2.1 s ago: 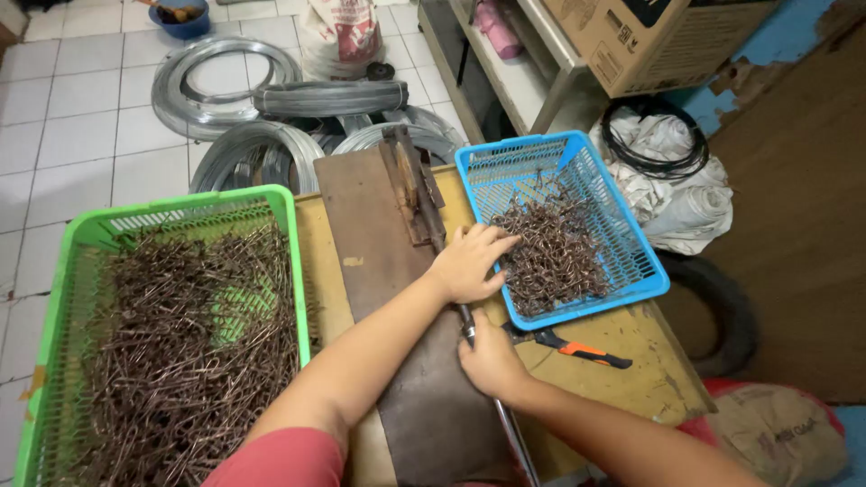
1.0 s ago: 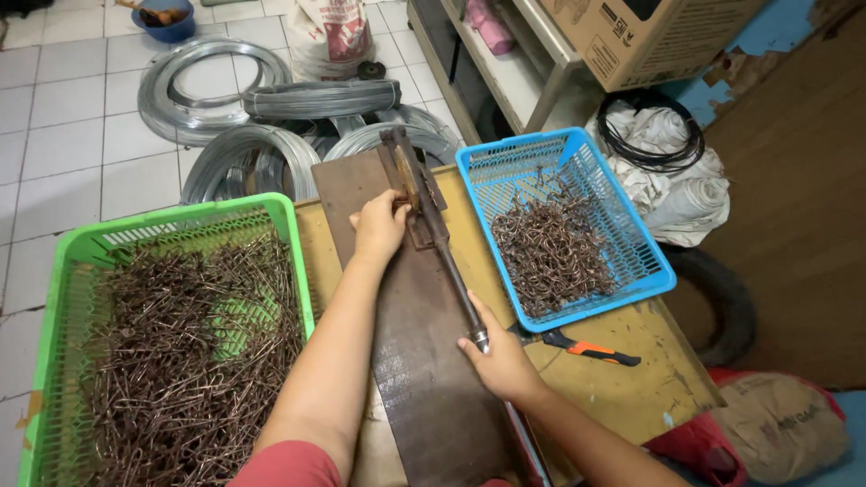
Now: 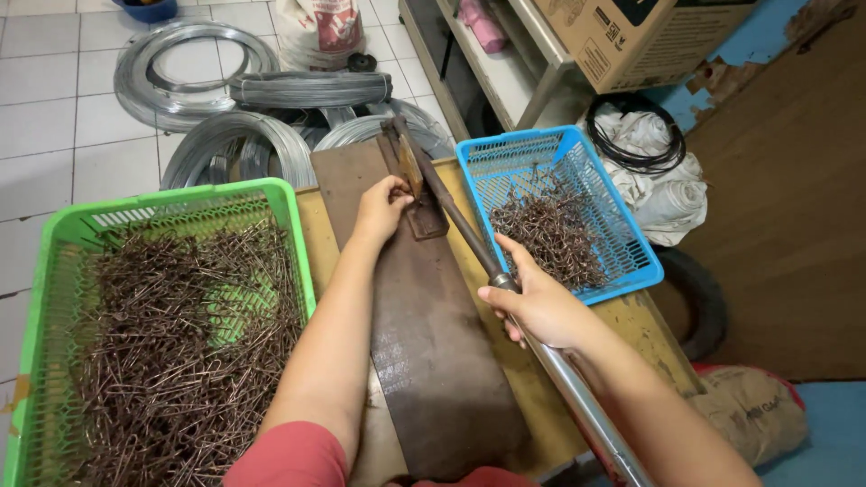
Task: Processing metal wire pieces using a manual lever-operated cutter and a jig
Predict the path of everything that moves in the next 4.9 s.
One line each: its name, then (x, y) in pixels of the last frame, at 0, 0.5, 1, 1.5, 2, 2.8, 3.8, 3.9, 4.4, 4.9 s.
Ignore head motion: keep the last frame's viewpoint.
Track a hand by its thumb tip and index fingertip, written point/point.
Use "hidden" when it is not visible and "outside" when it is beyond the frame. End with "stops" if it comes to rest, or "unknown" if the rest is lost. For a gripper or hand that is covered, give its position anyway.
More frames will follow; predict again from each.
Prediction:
long steel cutter lever: (499, 280) (500, 279) (492, 313) (483, 321) (481, 319) (474, 305) (474, 310) (474, 310) (476, 310) (481, 298)
bent copper-coloured wire piece: (409, 193) (412, 201) (426, 207) (426, 199) (513, 250) hidden hidden hidden hidden hidden
bent copper-coloured wire piece: hidden hidden hidden hidden hidden hidden (256, 246) (255, 244) (242, 236) (327, 220)
left hand: (414, 199)/(411, 188) (412, 208)/(410, 197) (424, 215)/(430, 193) (420, 201)/(429, 192) (514, 247)/(521, 236) (350, 218)/(337, 198) (262, 262)/(256, 243) (263, 259)/(260, 242) (254, 242)/(230, 228) (341, 214)/(329, 211)
right hand: (487, 296)/(495, 241) (488, 293)/(497, 239) (476, 323)/(486, 268) (467, 330)/(471, 284) (467, 324)/(473, 278) (458, 314)/(466, 280) (458, 318)/(463, 282) (459, 318)/(464, 283) (460, 317)/(466, 283) (473, 308)/(474, 267)

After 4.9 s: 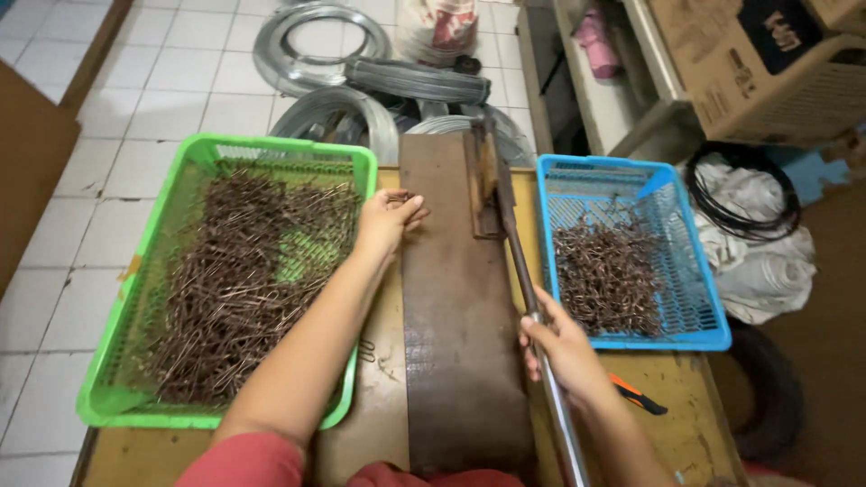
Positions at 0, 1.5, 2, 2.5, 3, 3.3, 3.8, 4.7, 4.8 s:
long steel cutter lever: (534, 317) (527, 314) (517, 317) (521, 315) (525, 313) stops
bent copper-coloured wire piece: (405, 200) (481, 191) (480, 193) (484, 189) (492, 188) stops
left hand: (419, 198)/(409, 192) (473, 185)/(475, 193) (472, 184)/(475, 193) (472, 182)/(475, 189) (478, 184)/(482, 191) stops
right hand: (523, 324)/(536, 283) (516, 316)/(527, 282) (503, 317)/(518, 284) (507, 316)/(520, 281) (511, 315)/(526, 281) stops

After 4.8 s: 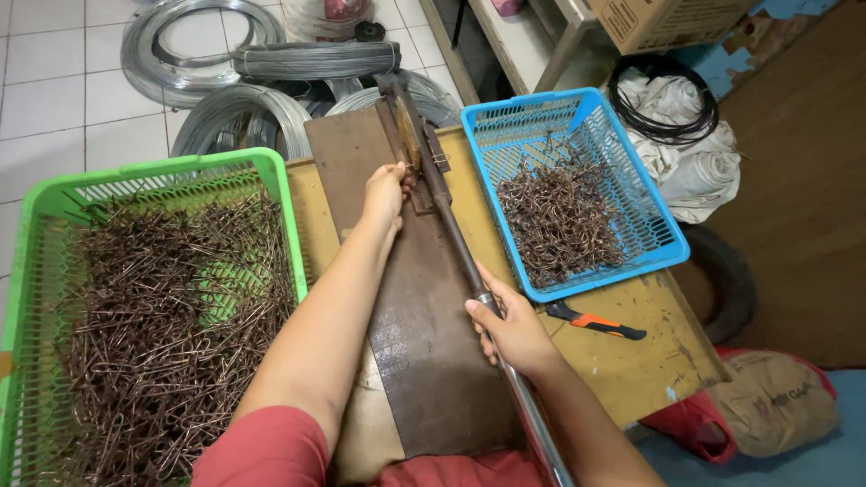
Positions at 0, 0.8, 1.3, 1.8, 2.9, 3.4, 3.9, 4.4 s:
left hand: (403, 164)/(409, 169) (402, 165)/(409, 172) (467, 167)/(450, 141) (520, 227)/(519, 186) (514, 235)/(517, 192) (503, 214)/(491, 176) (403, 180)/(398, 173) (396, 179)/(398, 175)
right hand: (470, 304)/(476, 262) (469, 305)/(475, 263) (468, 307)/(474, 266) (447, 317)/(465, 295) (468, 319)/(472, 301) (468, 318)/(470, 298) (470, 323)/(471, 303) (461, 322)/(473, 285)

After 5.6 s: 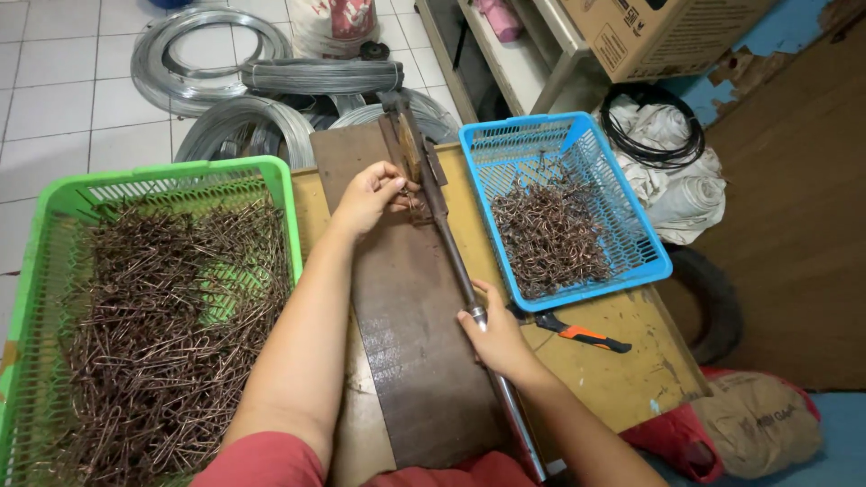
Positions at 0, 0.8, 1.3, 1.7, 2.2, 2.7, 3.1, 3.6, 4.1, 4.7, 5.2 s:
long steel cutter lever: (476, 313) (476, 312) (472, 312) (470, 308) (467, 300) (467, 301) (465, 301) (464, 301) (463, 302) (464, 304) (483, 290)
bent copper-coloured wire piece: (410, 198) (508, 227) hidden hidden hidden hidden hidden hidden hidden hidden hidden
bent copper-coloured wire piece: hidden hidden hidden hidden hidden hidden hidden (216, 219) (231, 229) (261, 242) (328, 203)
left hand: (408, 181)/(406, 177) (503, 222)/(510, 211) (416, 198)/(414, 180) (259, 268)/(234, 247) (257, 264)/(245, 251) (258, 257)/(236, 246) (211, 235)/(208, 238) (208, 218)/(197, 211) (235, 244)/(220, 217) (264, 253)/(242, 228) (322, 211)/(307, 185)
right hand: (458, 316)/(468, 285) (461, 317)/(465, 269) (456, 315)/(462, 266) (454, 314)/(462, 262) (452, 307)/(462, 259) (452, 306)/(461, 257) (451, 308)/(460, 259) (451, 307)/(458, 259) (449, 308)/(457, 259) (447, 310)/(455, 262) (468, 302)/(471, 253)

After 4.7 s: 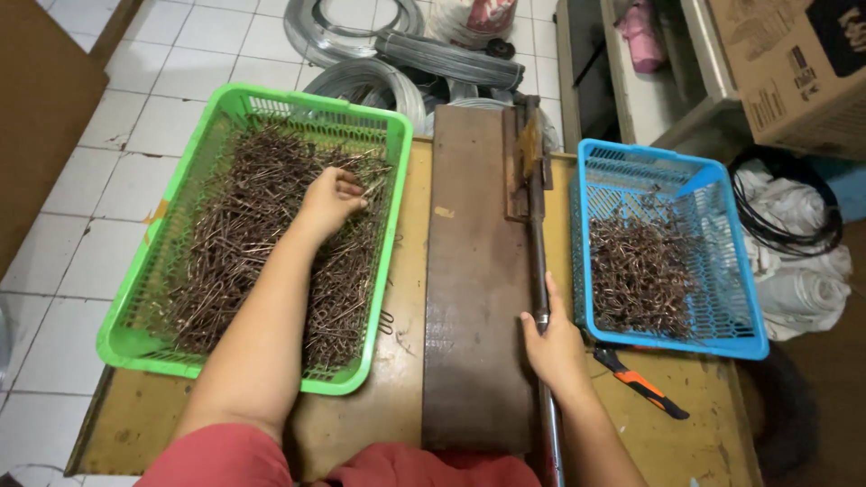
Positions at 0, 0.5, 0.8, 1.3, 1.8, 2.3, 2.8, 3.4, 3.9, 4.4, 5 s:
long steel cutter lever: (543, 318) (571, 311) (595, 282) (588, 278) (570, 301) (572, 306) (568, 305) (562, 307) (559, 307) (552, 308) (552, 311)
bent copper-coloured wire piece: (365, 193) (442, 177) (495, 168) (508, 164) (524, 165) (523, 174) (528, 176) (534, 176) (543, 170) stops
left hand: (364, 205)/(353, 176) (432, 183)/(429, 154) (495, 175)/(498, 156) (506, 168)/(507, 148) (520, 169)/(518, 143) (516, 168)/(509, 169) (519, 171)/(515, 169) (521, 172)/(516, 170) (631, 265)/(638, 213) (617, 266)/(636, 222) (617, 267)/(635, 224)
right hand: (524, 318)/(546, 274) (553, 317)/(570, 270) (579, 290)/(591, 246) (572, 286)/(586, 240) (553, 305)/(571, 262) (555, 309)/(571, 267) (550, 309)/(566, 269) (548, 307)/(564, 270) (542, 304)/(561, 276) (538, 308)/(546, 298) (539, 309)/(548, 302)

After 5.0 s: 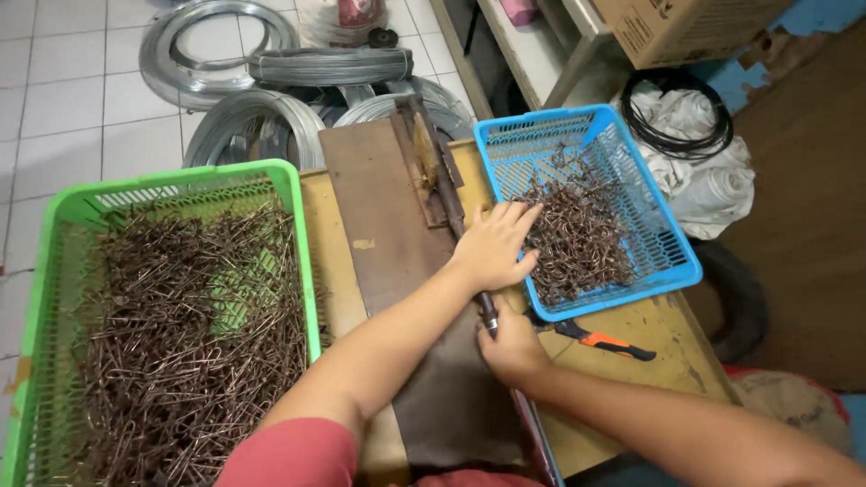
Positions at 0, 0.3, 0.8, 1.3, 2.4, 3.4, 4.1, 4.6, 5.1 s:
bent copper-coloured wire piece: (426, 185) (426, 185) (420, 187) (415, 189) (432, 205) (532, 257) hidden hidden hidden
left hand: (536, 257)/(540, 208) (534, 258)/(538, 209) (475, 216)/(468, 188) (409, 191)/(411, 181) (421, 194)/(424, 189) (536, 272)/(539, 240) (421, 257)/(411, 229) (230, 284)/(252, 248) (255, 288)/(271, 288)
right hand: (478, 324)/(485, 311) (478, 323)/(483, 311) (477, 329)/(481, 316) (469, 336)/(481, 301) (485, 330)/(501, 273) (468, 319)/(476, 296) (469, 328)/(479, 277) (469, 318)/(477, 268) (467, 318)/(476, 269)

